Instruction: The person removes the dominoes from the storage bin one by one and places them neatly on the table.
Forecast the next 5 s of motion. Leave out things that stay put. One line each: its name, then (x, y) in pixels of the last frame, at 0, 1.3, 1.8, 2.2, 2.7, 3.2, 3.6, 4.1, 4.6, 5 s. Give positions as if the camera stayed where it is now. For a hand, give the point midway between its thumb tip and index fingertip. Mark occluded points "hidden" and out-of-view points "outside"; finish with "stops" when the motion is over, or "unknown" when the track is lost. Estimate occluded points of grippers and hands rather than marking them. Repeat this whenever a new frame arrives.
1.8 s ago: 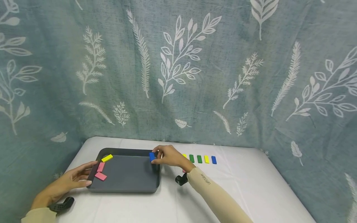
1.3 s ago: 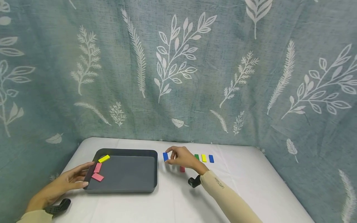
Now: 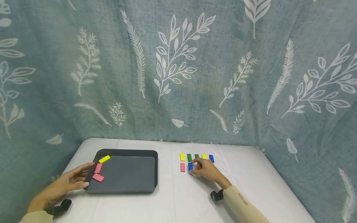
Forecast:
right hand: (194, 165) (189, 156) (171, 150) (157, 149) (139, 149) (124, 155) (118, 157) (114, 157) (116, 162) (114, 161)

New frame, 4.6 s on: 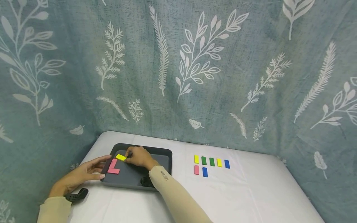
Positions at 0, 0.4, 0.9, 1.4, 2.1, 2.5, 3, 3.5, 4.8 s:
yellow domino: (121, 157) (120, 159) (120, 159) (121, 158) (136, 152) (153, 153) (172, 155) (190, 159) (214, 171)
right hand: (131, 158) (129, 156) (128, 157) (128, 157) (143, 151) (159, 152) (178, 154) (194, 158) (219, 170)

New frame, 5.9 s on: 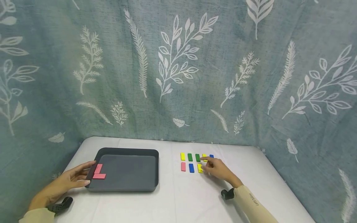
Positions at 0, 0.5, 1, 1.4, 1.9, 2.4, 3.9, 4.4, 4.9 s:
pink domino: (99, 176) (99, 176) (99, 176) (99, 176) (99, 176) (99, 176) (103, 168) (104, 167) (105, 165)
right hand: (204, 161) (192, 152) (174, 148) (158, 148) (137, 152) (123, 158) (112, 165) (113, 166) (115, 160)

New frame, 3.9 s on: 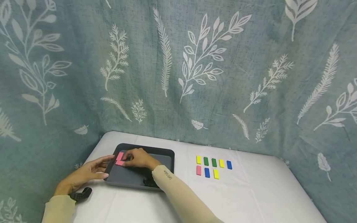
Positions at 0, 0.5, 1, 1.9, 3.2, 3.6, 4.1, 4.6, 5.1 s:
pink domino: (120, 163) (122, 163) (123, 161) (128, 163) (160, 156) (169, 155) (185, 157) (198, 165) (209, 170)
right hand: (130, 161) (130, 163) (132, 157) (136, 161) (166, 156) (174, 155) (190, 157) (202, 164) (213, 168)

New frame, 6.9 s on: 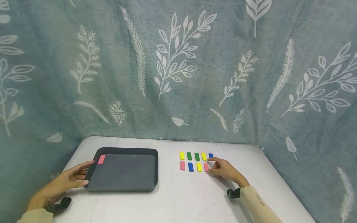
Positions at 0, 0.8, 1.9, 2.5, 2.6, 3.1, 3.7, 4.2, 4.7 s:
right hand: (211, 163) (191, 148) (146, 146) (131, 149) (128, 151) (124, 155) (115, 157) (114, 157) (112, 157)

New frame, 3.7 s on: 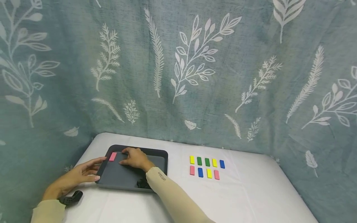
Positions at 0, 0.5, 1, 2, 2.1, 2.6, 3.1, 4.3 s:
pink domino: (113, 156) (113, 156) (113, 156) (113, 156) (114, 156) (126, 153) (145, 152) (194, 159)
right hand: (127, 156) (125, 156) (123, 155) (120, 155) (120, 155) (132, 152) (152, 151) (198, 158)

